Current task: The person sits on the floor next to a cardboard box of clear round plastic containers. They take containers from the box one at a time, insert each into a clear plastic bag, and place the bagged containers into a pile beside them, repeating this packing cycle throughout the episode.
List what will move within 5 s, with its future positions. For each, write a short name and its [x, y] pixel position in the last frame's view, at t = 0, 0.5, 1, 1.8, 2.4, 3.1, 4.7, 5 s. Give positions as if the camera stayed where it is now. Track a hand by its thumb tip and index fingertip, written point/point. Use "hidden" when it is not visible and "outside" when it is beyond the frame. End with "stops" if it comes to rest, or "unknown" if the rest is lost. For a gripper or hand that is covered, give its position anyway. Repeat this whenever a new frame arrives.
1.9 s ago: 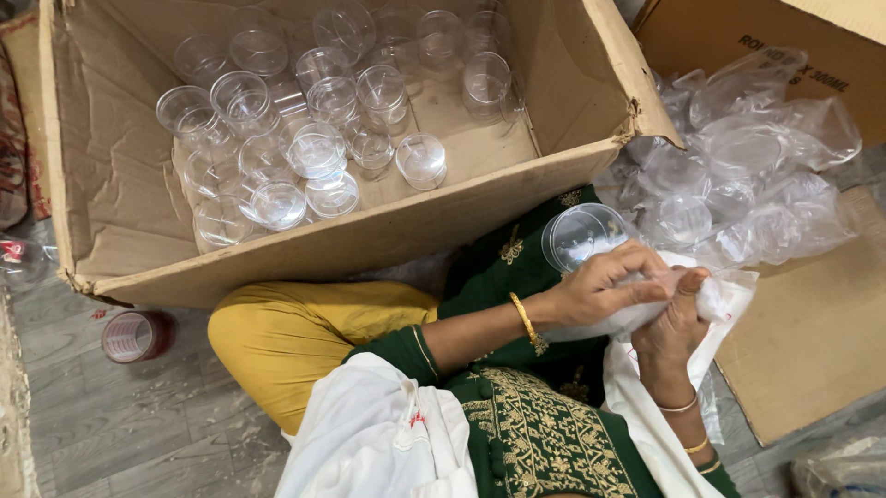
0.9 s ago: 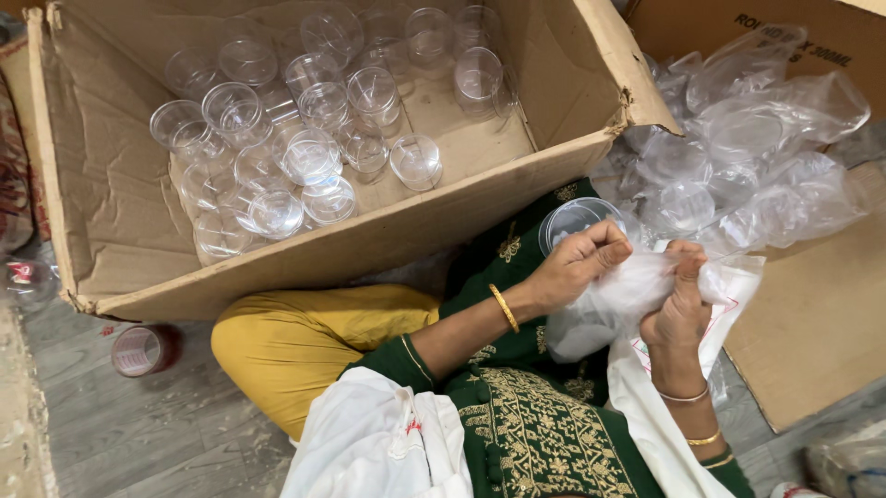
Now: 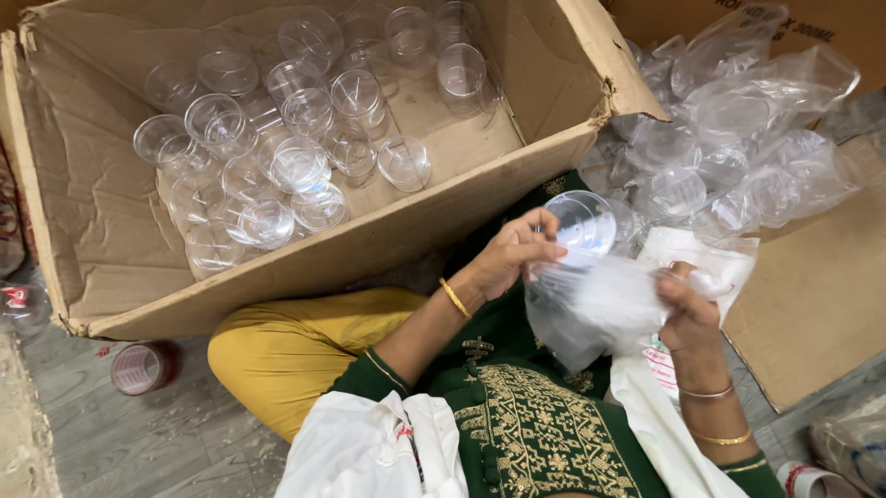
bunch of clear plastic bags: [606, 304] [582, 289] [698, 257] [802, 135] [773, 215] [747, 257] [597, 259] [582, 260]
clear round plastic container: [576, 228] [574, 234] [609, 309] hidden hidden hidden hidden hidden
clear round plastic container: [318, 208] [318, 208] [318, 208] [325, 205] [313, 143] [598, 193] [580, 200] [571, 203]
left hand: [561, 244]/[556, 235] [560, 234]/[547, 207] [616, 287]/[622, 269] [347, 216]/[355, 166] [345, 205]/[350, 145] [595, 236]/[641, 170] [547, 212]/[518, 166] [554, 216]/[529, 183]
right hand: [684, 273]/[682, 288] [612, 247]/[607, 237] [782, 206]/[767, 211] [838, 138]/[826, 109] [845, 217]/[842, 211] [785, 253]/[816, 264] [624, 243]/[632, 233] [608, 226]/[605, 211]

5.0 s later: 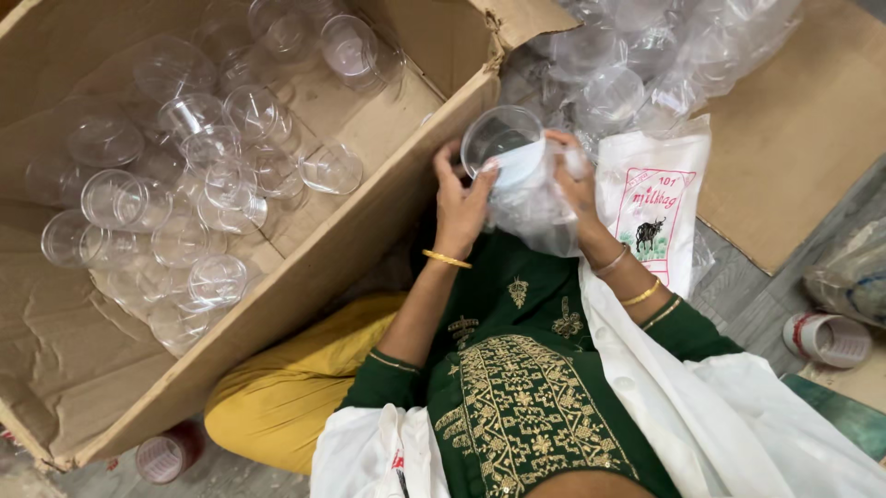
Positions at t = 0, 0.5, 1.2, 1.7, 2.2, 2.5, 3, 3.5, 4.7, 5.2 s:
bunch of clear plastic bags: [537, 198] [591, 203] [682, 36] [663, 66] [683, 103] [693, 136] [619, 185] [609, 210] [629, 172] outside
clear round plastic container: [504, 147] [541, 292] hidden hidden hidden hidden hidden hidden hidden hidden
clear round plastic container: [332, 170] [332, 170] [332, 170] [339, 149] [344, 53] [511, 154] [508, 150] [508, 150] [569, 259] hidden
left hand: [493, 165]/[458, 139] [579, 306]/[587, 259] [292, 149]/[281, 125] [345, 175]/[335, 114] [394, 60]/[355, 21] [522, 202]/[537, 107] [607, 196]/[587, 149] [569, 202]/[564, 184] [611, 244]/[611, 228] [372, 54]/[349, 13]
right hand: [552, 153]/[545, 138] [593, 159]/[580, 163] outside [715, 65]/[710, 56] [718, 96]/[741, 79] [726, 123]/[767, 113] [653, 167]/[659, 164] [668, 154]/[639, 169] [670, 84]/[661, 95] outside

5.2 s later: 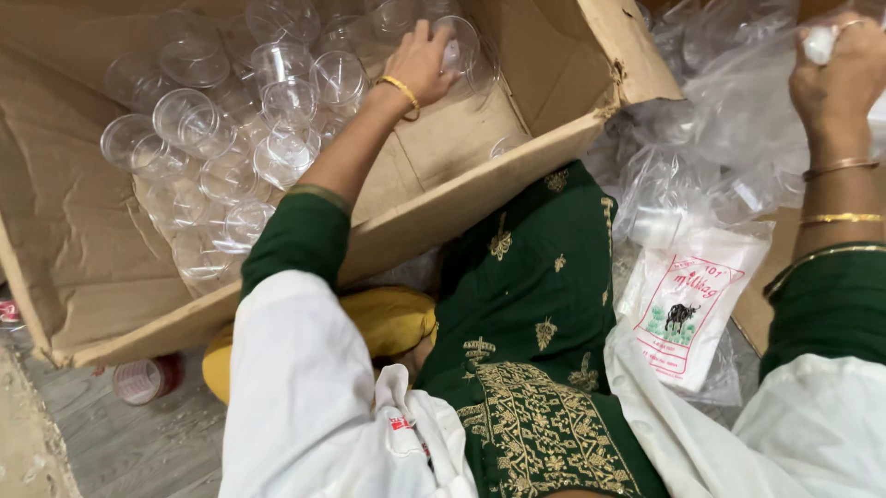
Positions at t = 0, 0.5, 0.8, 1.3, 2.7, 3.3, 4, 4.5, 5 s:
bunch of clear plastic bags: [775, 97] [768, 167] [725, 218] [703, 229] [626, 318] [588, 341] [602, 342] [689, 324] [671, 312]
clear round plastic container: [451, 47] [454, 51] [447, 50] [446, 51] [637, 266] [598, 281] [620, 283] [584, 255] [604, 267]
left hand: [460, 72]/[452, 28] [451, 99]/[463, 39] [449, 110]/[457, 54] [444, 101]/[461, 43] [576, 257]/[573, 229] [604, 336]/[591, 220] [614, 351]/[618, 220] [582, 296]/[630, 233] [642, 314]/[641, 288]
right hand: [803, 38]/[821, 29] [794, 189]/[850, 156] [767, 224]/[787, 230] [729, 247]/[757, 241] [692, 307]/[679, 193] [612, 314]/[640, 208] [603, 316]/[644, 209] [722, 304]/[722, 281] [668, 272]/[667, 269]

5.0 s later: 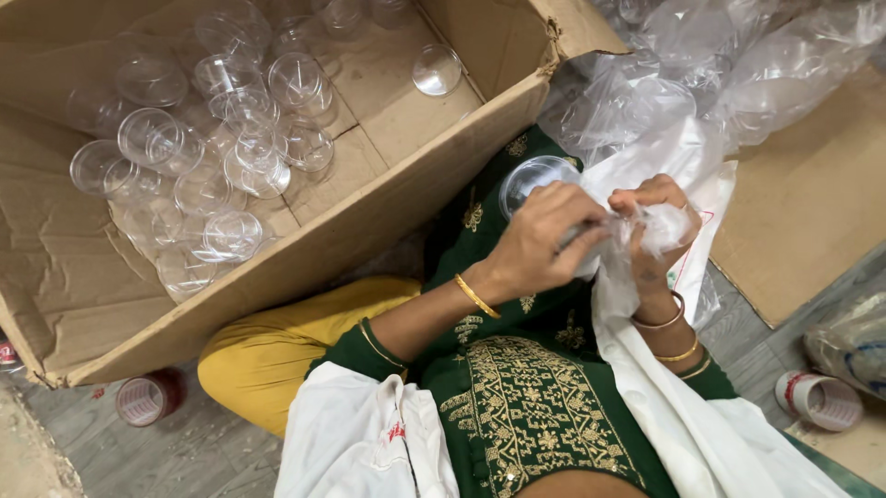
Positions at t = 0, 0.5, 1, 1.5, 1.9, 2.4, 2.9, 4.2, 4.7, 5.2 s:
bunch of clear plastic bags: [630, 235] [613, 218] [601, 224] [593, 221] [586, 235] [625, 236] [655, 218] [761, 47] [698, 105] [670, 139]
clear round plastic container: [540, 191] [540, 191] [540, 191] [540, 191] [540, 191] [540, 191] [561, 212] hidden hidden hidden
left hand: [601, 238]/[597, 214] [570, 233]/[570, 213] [566, 176]/[556, 184] [549, 172]/[534, 182] [539, 173]/[542, 192] [500, 210]/[483, 183] [523, 222]/[532, 179] [422, 13]/[424, 3] [414, 21]/outside [411, 32]/outside
right hand: [624, 200]/[624, 199] [623, 177]/[643, 176] [606, 196]/[618, 177] [654, 182]/[653, 197] [651, 170]/[633, 190] [600, 227]/[604, 217] [606, 200]/[600, 188] [727, 66]/[747, 44] [691, 99]/[705, 87] [688, 141]/[689, 112]

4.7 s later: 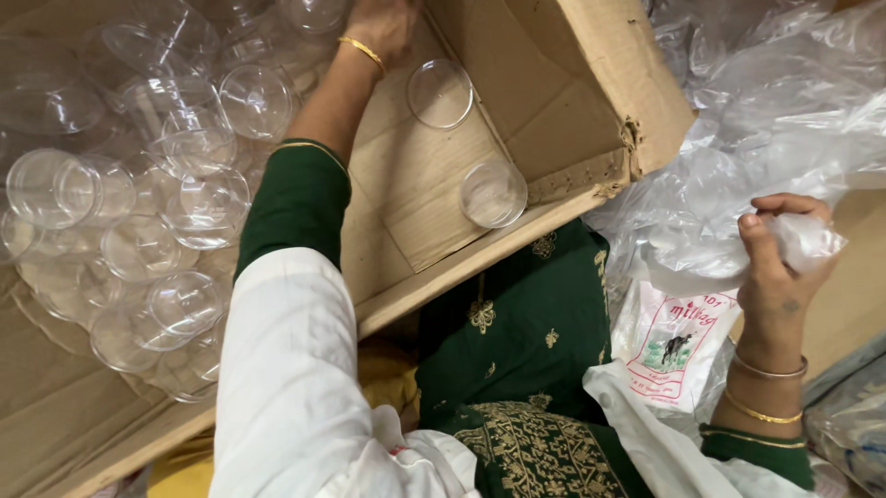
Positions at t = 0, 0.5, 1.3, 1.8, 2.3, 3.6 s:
bunch of clear plastic bags: [755, 232] [716, 272] [755, 406] [683, 443] [673, 450] [574, 415]
clear round plastic container: hidden hidden [573, 380] [585, 456] stops
left hand: [404, 36]/[411, 6] [400, 47]/outside [541, 388]/[599, 312] [644, 477]/[655, 432] [656, 468]/[646, 455] [511, 362]/[479, 334]
right hand: [748, 224]/[766, 212] [738, 282]/[745, 246] [816, 399]/[834, 416] [697, 414]/[700, 416] [668, 432]/[678, 431] [616, 357]/[624, 354]

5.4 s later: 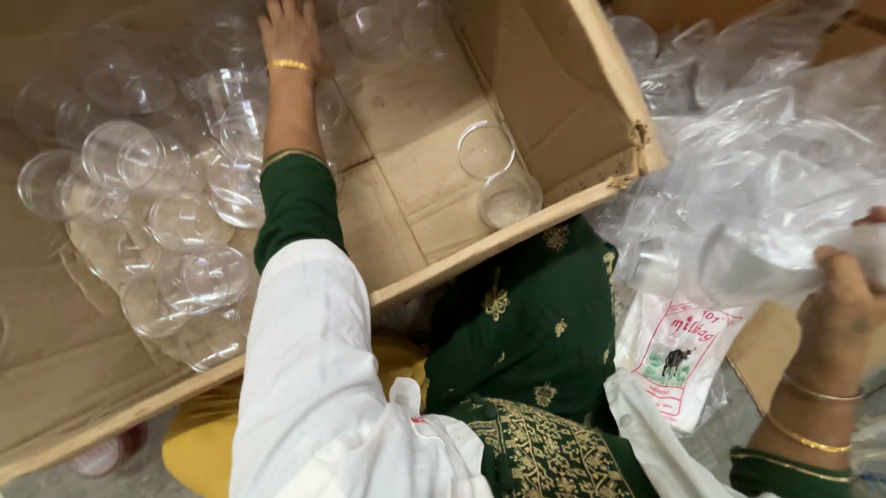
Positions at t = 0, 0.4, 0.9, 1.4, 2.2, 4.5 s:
bunch of clear plastic bags: [782, 260] [766, 279] [792, 333] [694, 424] [580, 468] [867, 366]
clear round plastic container: hidden [311, 53] [409, 96] [551, 341] [556, 349] hidden
left hand: [335, 53]/outside [358, 95]/[324, 19] [420, 139]/[394, 58] [557, 374]/[576, 316] [520, 430]/[516, 412] [496, 346]/[484, 186]
right hand: [814, 265]/[849, 234] [798, 280]/[839, 251] [824, 333]/[870, 328] [737, 402]/[764, 414] [647, 429]/[667, 440] [860, 372]/outside

